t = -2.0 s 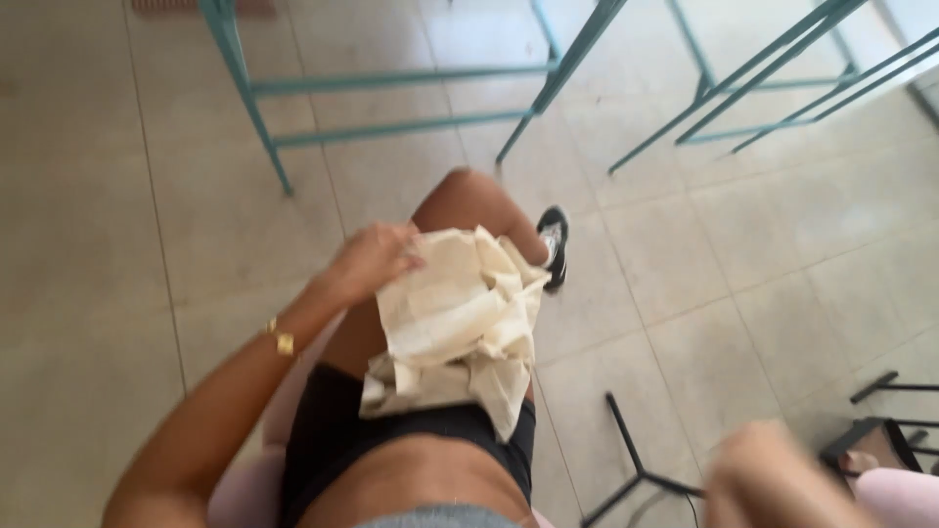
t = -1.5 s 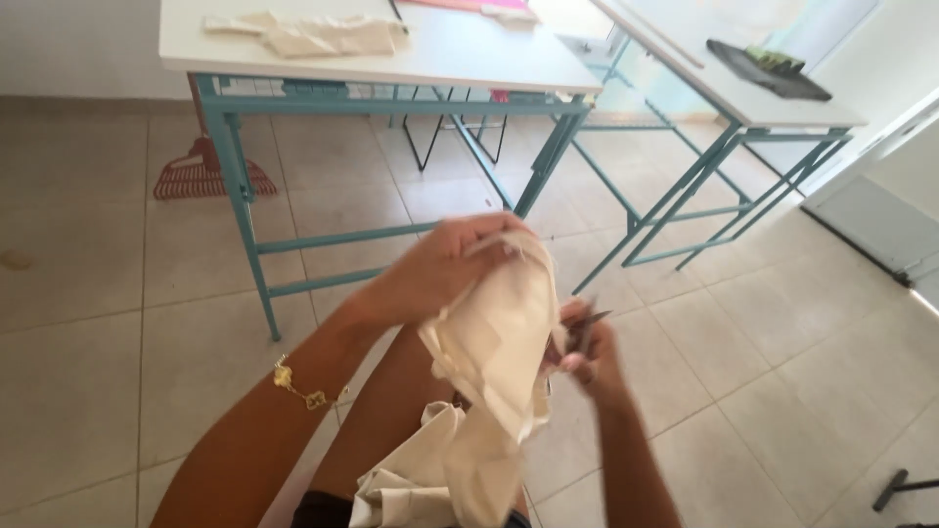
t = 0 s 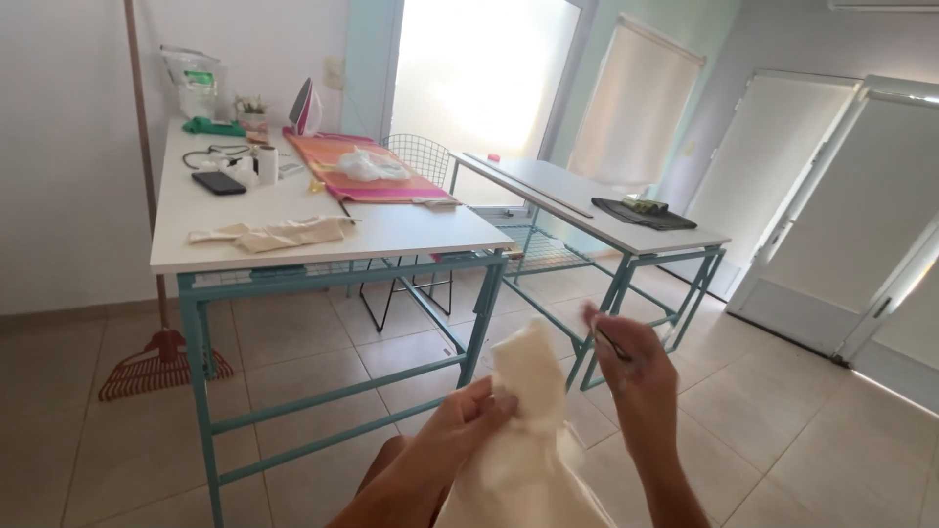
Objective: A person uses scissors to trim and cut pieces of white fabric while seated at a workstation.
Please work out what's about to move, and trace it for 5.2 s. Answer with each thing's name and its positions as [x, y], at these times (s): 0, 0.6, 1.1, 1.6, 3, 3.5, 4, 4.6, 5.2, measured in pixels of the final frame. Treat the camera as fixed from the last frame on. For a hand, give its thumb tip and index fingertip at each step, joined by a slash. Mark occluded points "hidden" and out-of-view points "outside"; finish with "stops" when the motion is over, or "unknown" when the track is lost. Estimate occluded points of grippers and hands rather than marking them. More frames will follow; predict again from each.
cream sewn fabric piece: [521, 447] [479, 455] [505, 477] [528, 470] [443, 526] [441, 469] [445, 450] [454, 450] [438, 458]
small metal scissors: [613, 346] [609, 455] [603, 471] [574, 403] [453, 468] [471, 433] [477, 425] [473, 413] [430, 438]
left hand: [522, 395]/[537, 391] [436, 379]/[456, 371] [492, 424]/[509, 413] [484, 455]/[466, 419] outside [446, 486]/[429, 489] [447, 459]/[431, 461] [449, 473]/[427, 482] [430, 459]/[413, 459]
right hand: [593, 345]/[597, 326] [580, 425]/[584, 429] [555, 460]/[568, 449] [554, 421]/[557, 423] [425, 494]/[422, 467] [450, 447]/[443, 445] [447, 449]/[430, 422] [454, 430]/[423, 415] [413, 454]/[416, 420]

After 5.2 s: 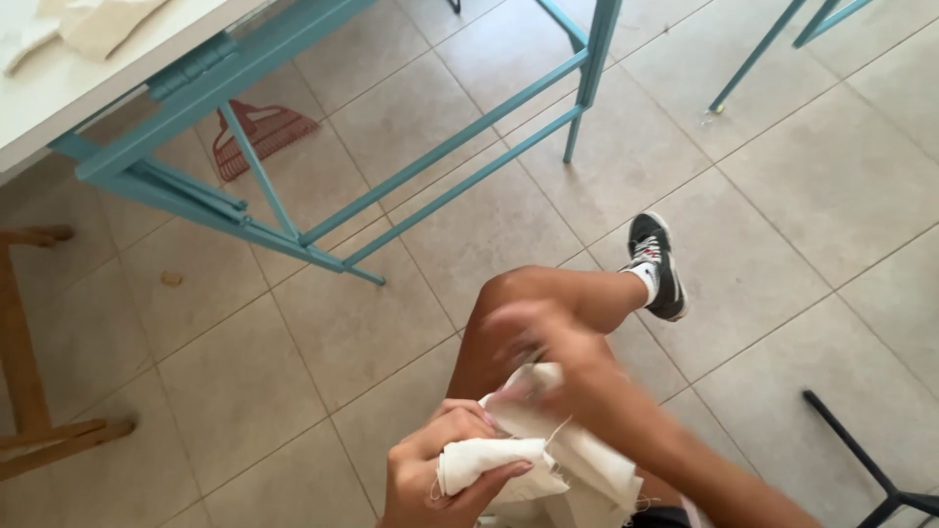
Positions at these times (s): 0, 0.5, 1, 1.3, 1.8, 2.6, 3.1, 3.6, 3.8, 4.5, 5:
cream sewn fabric piece: [543, 455] [555, 423] [554, 427] [558, 428] [560, 431] [567, 435] [568, 437] [568, 438] [568, 438] [572, 443] [574, 446]
small metal scissors: [531, 359] [588, 501] [595, 507] [602, 521] [609, 519] outside outside outside outside outside outside
left hand: [529, 466]/[501, 459] [527, 461]/[506, 463] [531, 470]/[510, 467] [538, 475]/[510, 471] [545, 482]/[522, 480] [558, 494]/[520, 500] [561, 497]/[528, 494] [563, 499]/[524, 495] [564, 498]/[526, 496] [572, 509]/[550, 514] [572, 510]/[552, 517]
right hand: [507, 391]/[503, 331] [567, 525]/[585, 488] outside/[581, 511] outside outside outside outside outside outside outside outside

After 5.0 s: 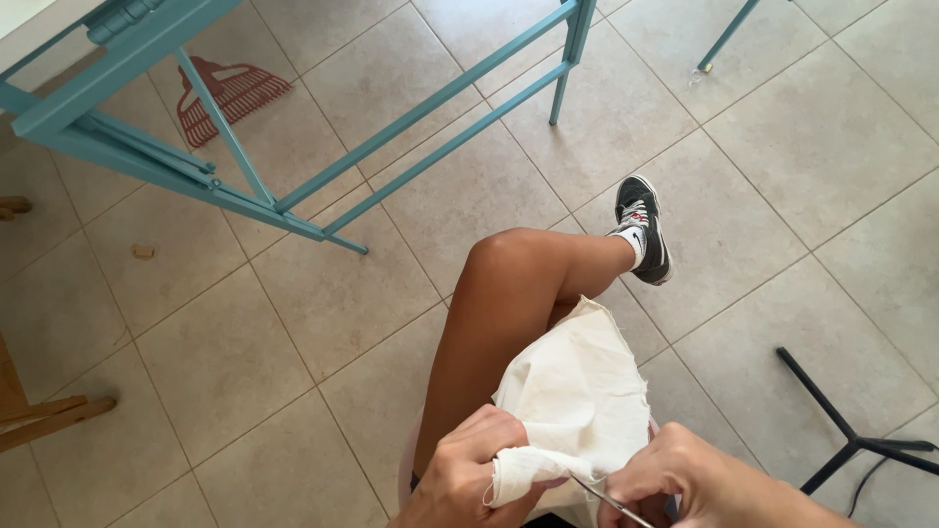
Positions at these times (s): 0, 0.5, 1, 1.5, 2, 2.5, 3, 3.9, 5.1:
cream sewn fabric piece: [565, 405] [570, 410] [578, 412] [555, 461] outside outside outside outside outside
small metal scissors: [610, 502] [618, 509] [622, 508] [552, 397] [587, 518] outside outside outside outside
left hand: [563, 468]/[542, 475] [577, 484]/[562, 479] [570, 489]/[554, 467] outside/[488, 508] outside outside outside outside outside
right hand: outside outside outside [557, 458]/[493, 388] outside outside outside outside outside

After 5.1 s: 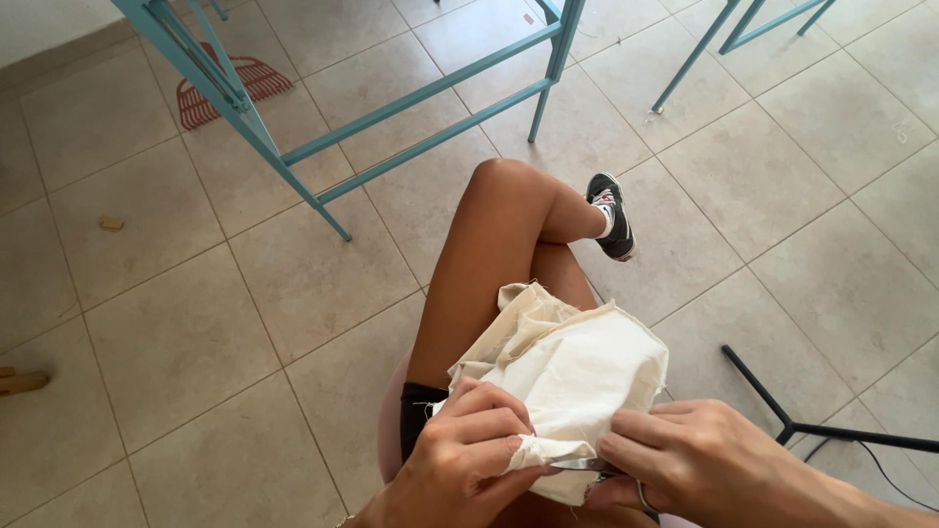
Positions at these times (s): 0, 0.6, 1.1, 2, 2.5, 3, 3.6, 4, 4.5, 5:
cream sewn fabric piece: [584, 399] [583, 399] [571, 417] [582, 433] [577, 438] [577, 438] [579, 423] [584, 396] stops
small metal scissors: [599, 468] [598, 469] [642, 368] [639, 463] [637, 487] [637, 463] [552, 392] [602, 478] stops
left hand: [559, 462]/[516, 464] [563, 461]/[523, 467] [553, 486]/[539, 472] [565, 508]/[550, 496] [568, 492]/[542, 487] [566, 490]/[558, 493] [561, 460]/[551, 455] [559, 449]/[544, 440] [558, 451]/[546, 445] [557, 448]/[547, 447]
right hand: [582, 496]/[629, 469] [584, 496]/[631, 474] [617, 458]/[572, 392] [588, 489]/[591, 465] [582, 471]/[595, 470] [582, 489]/[586, 454] [542, 406]/[545, 364] [599, 504]/[634, 487] [595, 505]/[637, 488] [591, 497]/[620, 477]

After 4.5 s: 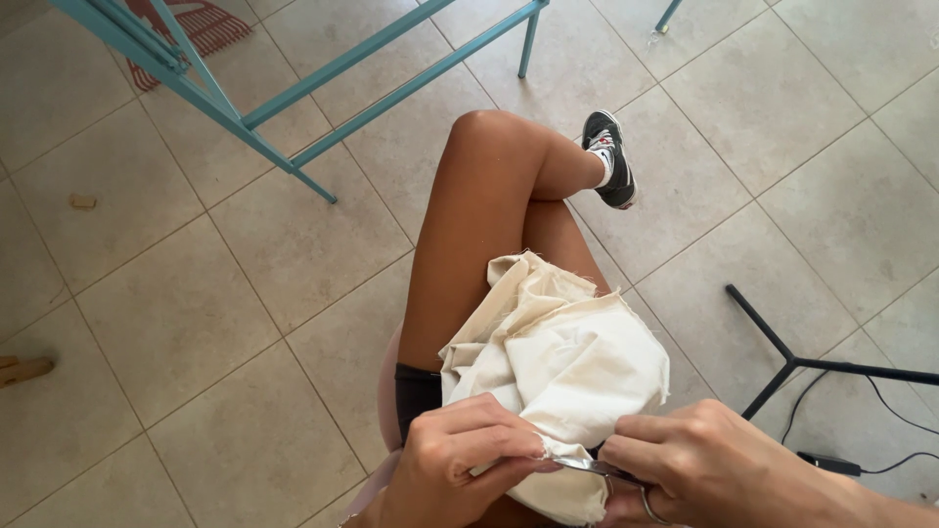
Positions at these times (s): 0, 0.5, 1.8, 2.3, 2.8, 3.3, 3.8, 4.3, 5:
cream sewn fabric piece: [582, 396] [585, 396] [582, 404] [544, 387] [538, 257] [605, 351] [536, 351] [481, 262] [504, 150]
small metal scissors: [602, 469] [600, 465] [662, 418] [775, 312] outside [937, 65] [647, 211] [634, 230] [583, 81]
left hand: [553, 457]/[540, 451] [553, 453]/[542, 452] [545, 457]/[549, 450] [377, 362]/[389, 362] outside [535, 350]/[525, 317] [520, 408]/[544, 348] [499, 258]/[511, 243] [478, 141]/outside
right hand: [596, 495]/[641, 478] [592, 489]/[622, 469] [597, 464]/[576, 398] [706, 322]/[740, 318] outside [759, 191]/[734, 41] [564, 279]/[593, 245] [589, 228]/[582, 219] [494, 129]/[499, 83]

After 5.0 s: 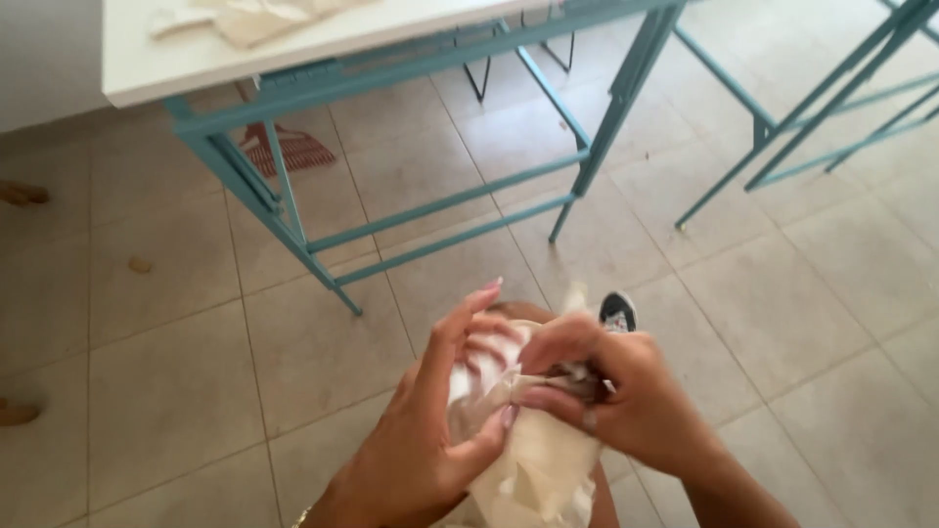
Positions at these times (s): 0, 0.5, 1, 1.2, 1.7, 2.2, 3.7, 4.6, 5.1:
cream sewn fabric piece: [528, 433] [526, 434] [545, 472] [543, 485] outside outside outside stops
small metal scissors: [599, 384] [623, 390] [603, 417] [629, 434] [627, 512] [594, 516] outside outside outside
left hand: [508, 420]/[497, 301] [552, 426]/[525, 419] [529, 458]/[516, 470] [515, 474]/[504, 488] [533, 520]/[497, 506] outside outside outside outside
right hand: [522, 402]/[532, 365] [560, 432]/[543, 351] [550, 403]/[561, 403] [567, 414]/[579, 413] [545, 491]/[566, 481] outside/[537, 512] outside outside outside

